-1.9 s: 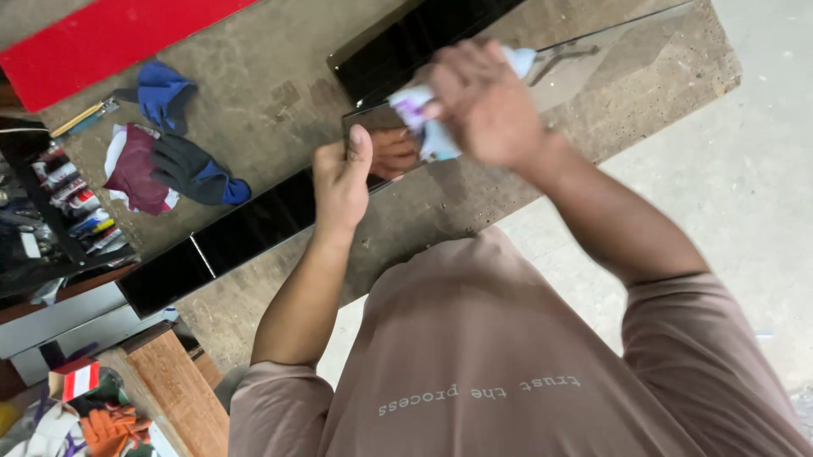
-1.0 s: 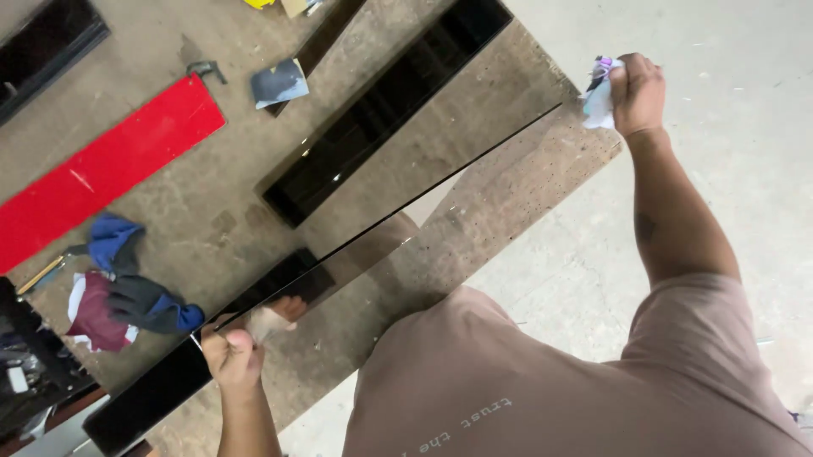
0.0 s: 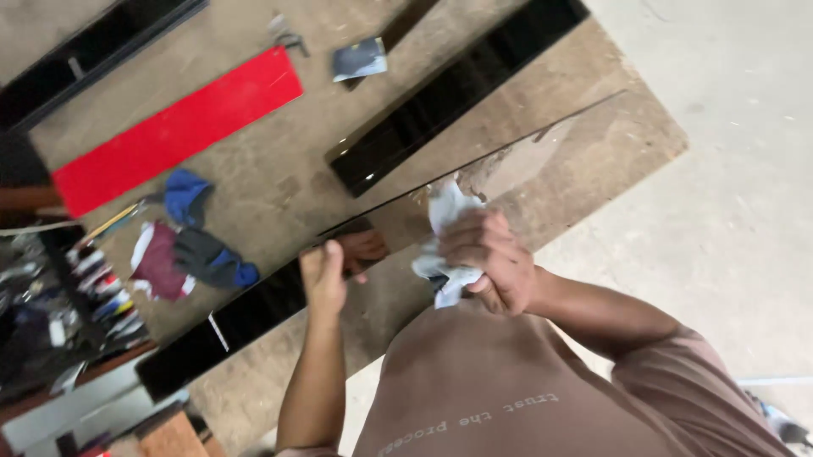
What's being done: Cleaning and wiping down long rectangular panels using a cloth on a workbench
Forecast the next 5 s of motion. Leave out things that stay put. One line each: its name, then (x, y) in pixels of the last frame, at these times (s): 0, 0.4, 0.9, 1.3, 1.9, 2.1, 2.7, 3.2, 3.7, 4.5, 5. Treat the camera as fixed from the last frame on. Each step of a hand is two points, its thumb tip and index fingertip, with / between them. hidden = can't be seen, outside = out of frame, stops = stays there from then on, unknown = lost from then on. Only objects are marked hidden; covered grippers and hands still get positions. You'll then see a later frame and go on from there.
crumpled white cloth: (448, 241) (498, 222) stops
long tinted glass panel: (476, 190) (453, 172) (450, 155) (444, 78) (449, 77) (445, 80) (449, 84) (450, 87) (448, 77) (442, 93) (450, 93)
left hand: (326, 240)/(368, 259) (295, 221)/(344, 222) (294, 205)/(335, 211) (293, 144)/(315, 149) (327, 143)/(334, 153) (325, 142)/(308, 143) (402, 151)/(394, 106) (395, 162)/(394, 105) (313, 132)/(294, 128) (320, 140)/(314, 160) (268, 195)/(260, 190)
right hand: (464, 284)/(440, 257) (588, 135)/(593, 133) (599, 66)/(595, 89) outside outside outside (519, 72)/(467, 27) (516, 69)/(466, 33) outside outside (465, 53)/(468, 38)

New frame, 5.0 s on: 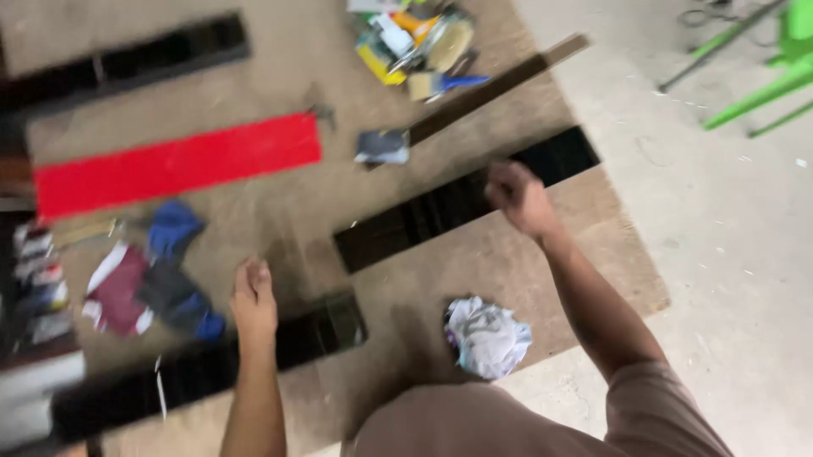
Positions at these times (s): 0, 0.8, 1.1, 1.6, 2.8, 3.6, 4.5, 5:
crumpled white cloth: (488, 336) (488, 336) (488, 336) (488, 336) (488, 336) (544, 354) (532, 324) (524, 315)
long tinted glass panel: (210, 368) (206, 383) (208, 375) (205, 376) (329, 348) (525, 328) (500, 331) (498, 328)
left hand: (263, 267)/(256, 257) (223, 343)/(216, 332) (212, 336)/(210, 329) (181, 342)/(176, 345) (278, 348)/(269, 356) (483, 281)/(464, 283) (446, 252)/(435, 229) (296, 354)/(368, 342)
right hand: (492, 185)/(497, 171) (321, 349)/(351, 299) (333, 334)/(355, 304) (337, 334)/(357, 324) (486, 282)/(485, 292) (568, 352)/(547, 351) (539, 315)/(524, 309) (530, 309)/(514, 300)

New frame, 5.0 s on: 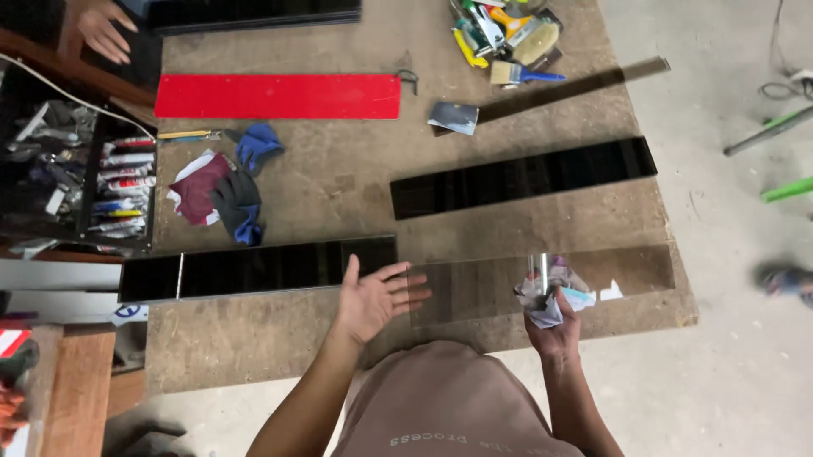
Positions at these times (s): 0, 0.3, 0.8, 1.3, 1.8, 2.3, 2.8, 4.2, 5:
crumpled white cloth: (550, 291) (548, 287) (541, 298) (615, 310) (451, 263) (464, 254) (404, 260) (461, 246) (734, 270)
long tinted glass panel: (527, 284) (527, 280) (526, 290) (525, 286) (519, 280) (492, 269) (485, 273) (527, 267) (536, 296)
left hand: (349, 254)/(410, 265) (374, 260)/(414, 262) (400, 268)/(421, 268) (381, 258)/(412, 267) (363, 251)/(406, 261) (351, 241)/(400, 247) (350, 240)/(397, 248) (390, 268)/(396, 249) (386, 301)/(385, 291)
right hand: (558, 284)/(545, 274) (555, 283)/(544, 275) (550, 286)/(539, 281) (579, 313)/(592, 314) (430, 301)/(454, 257) (443, 265)/(449, 235) (392, 293)/(391, 264) (439, 262)/(442, 240) (739, 270)/(734, 266)

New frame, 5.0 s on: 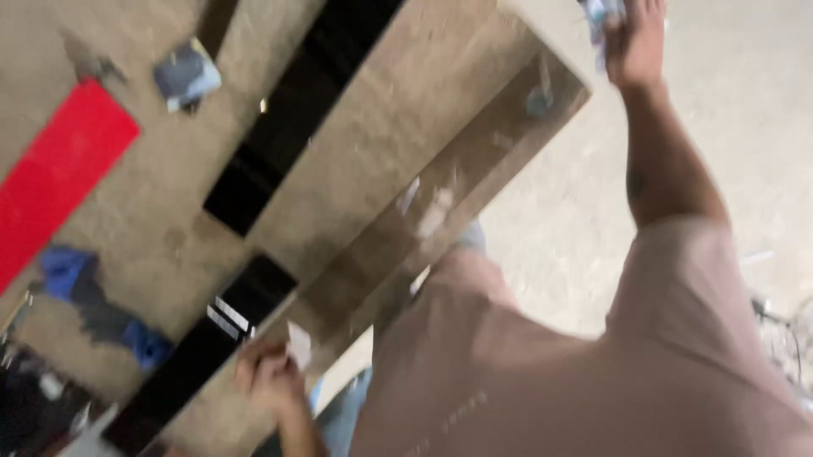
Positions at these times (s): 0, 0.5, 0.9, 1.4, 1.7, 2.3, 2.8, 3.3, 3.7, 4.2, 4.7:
crumpled white cloth: (602, 25) (376, 230) (212, 355) (300, 273) (465, 147) (483, 160) (451, 174) (512, 149) (499, 166) (266, 331) (373, 270)
long tinted glass panel: (426, 209) (384, 241) (318, 324) (363, 250) (367, 236) (371, 240) (369, 247) (370, 248) (369, 249) (375, 240) (347, 278)
left hand: (281, 352)/(276, 343) (266, 355)/(228, 328) (225, 362)/(148, 344) (255, 324)/(249, 312) (241, 339)/(232, 321) (237, 343)/(228, 333) (254, 337)/(251, 326) (262, 343)/(254, 335) (258, 341)/(253, 331) (215, 325)/(261, 302) (217, 342)/(244, 339)
right hand: (609, 19)/(603, 14) (348, 259)/(356, 238) (198, 399)/(189, 380) (295, 294)/(310, 270) (461, 159)/(473, 143) (480, 164)/(471, 150) (434, 191)/(437, 169) (491, 163)/(498, 138) (491, 166)/(502, 139) (255, 397)/(234, 358) (375, 283)/(351, 272)

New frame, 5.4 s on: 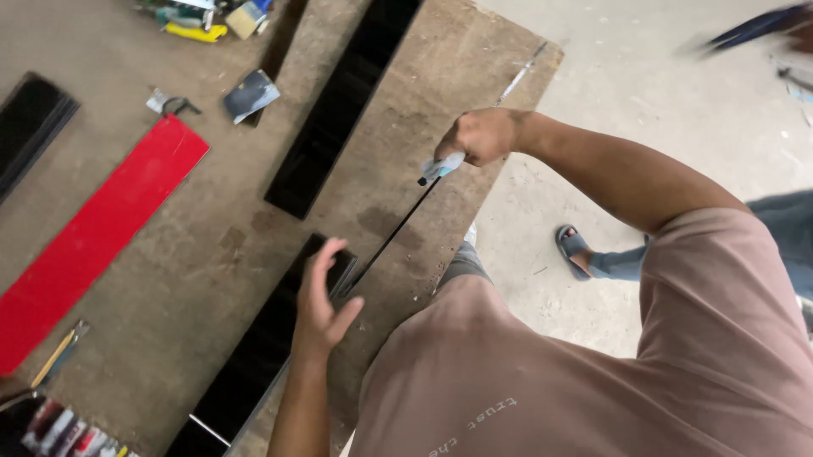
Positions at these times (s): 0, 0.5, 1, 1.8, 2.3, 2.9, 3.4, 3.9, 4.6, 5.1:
crumpled white cloth: (442, 166) (378, 179) (383, 183) (491, 67) (529, 20) (360, 190) (446, 103) (549, 187) (409, 88) (398, 66)
long tinted glass panel: (438, 182) (432, 168) (429, 176) (415, 170) (421, 182) (430, 153) (417, 176) (436, 187) (352, 116) (344, 99)
left hand: (357, 297)/(331, 246) (357, 271)/(350, 252) (353, 271)/(356, 244) (338, 253)/(339, 238) (334, 286)/(330, 265) (346, 265)/(341, 243) (356, 274)/(363, 254) (358, 289)/(364, 270) (276, 237)/(279, 214) (269, 204)/(272, 183)
right hand: (459, 159)/(441, 165) (383, 222)/(362, 184) (365, 201)/(382, 190) (493, 61)/(494, 64) (544, 5)/(533, 6) (370, 270)/(329, 198) (424, 114)/(434, 111) (542, 158)/(519, 161) (399, 48)/(390, 44) (381, 23)/(376, 32)

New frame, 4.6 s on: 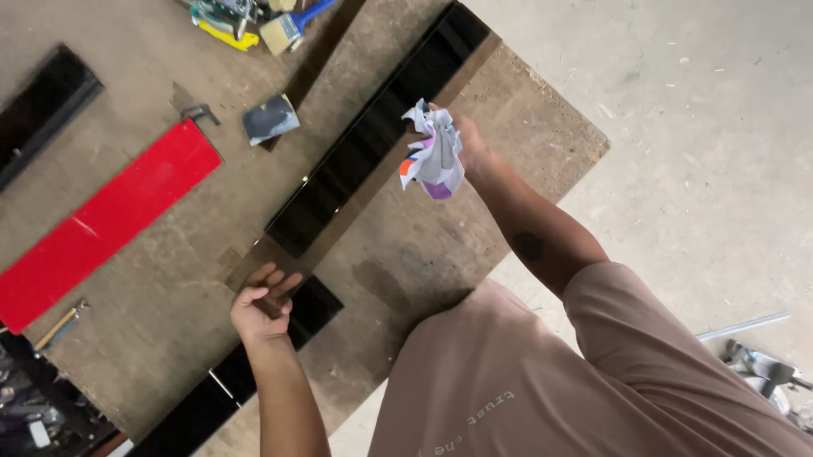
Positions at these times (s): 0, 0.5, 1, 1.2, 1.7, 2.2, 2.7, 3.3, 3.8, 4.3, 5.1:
crumpled white cloth: (433, 151) (428, 127) (428, 123) (433, 124) (502, 163) (506, 179) stops
long tinted glass panel: (368, 165) (368, 143) (371, 139) (371, 138) (375, 143) (378, 138) (382, 140) (375, 137) (384, 130) stops
long tinted glass panel: (218, 387) (218, 387) (218, 387) (218, 387) (218, 387) (218, 387) (218, 387) (218, 387) (218, 387) (233, 384) (248, 374)
left hand: (264, 293)/(272, 267) (266, 249)/(274, 225) (271, 241)/(279, 219) (271, 239)/(280, 217) (239, 237)/(240, 231) (330, 216)/(316, 166) (326, 219)/(322, 169) (242, 234)/(253, 237) (225, 251)/(218, 260) (182, 415)/(167, 413) (157, 409)/(163, 403)
right hand: (430, 112)/(422, 106) (417, 84)/(410, 90) (417, 80)/(411, 89) (420, 81)/(417, 92) (475, 124)/(475, 133) (432, 135)/(383, 88) (424, 116)/(366, 84) outside/(450, 6) outside (316, 326)/(286, 294) (270, 329)/(269, 315)

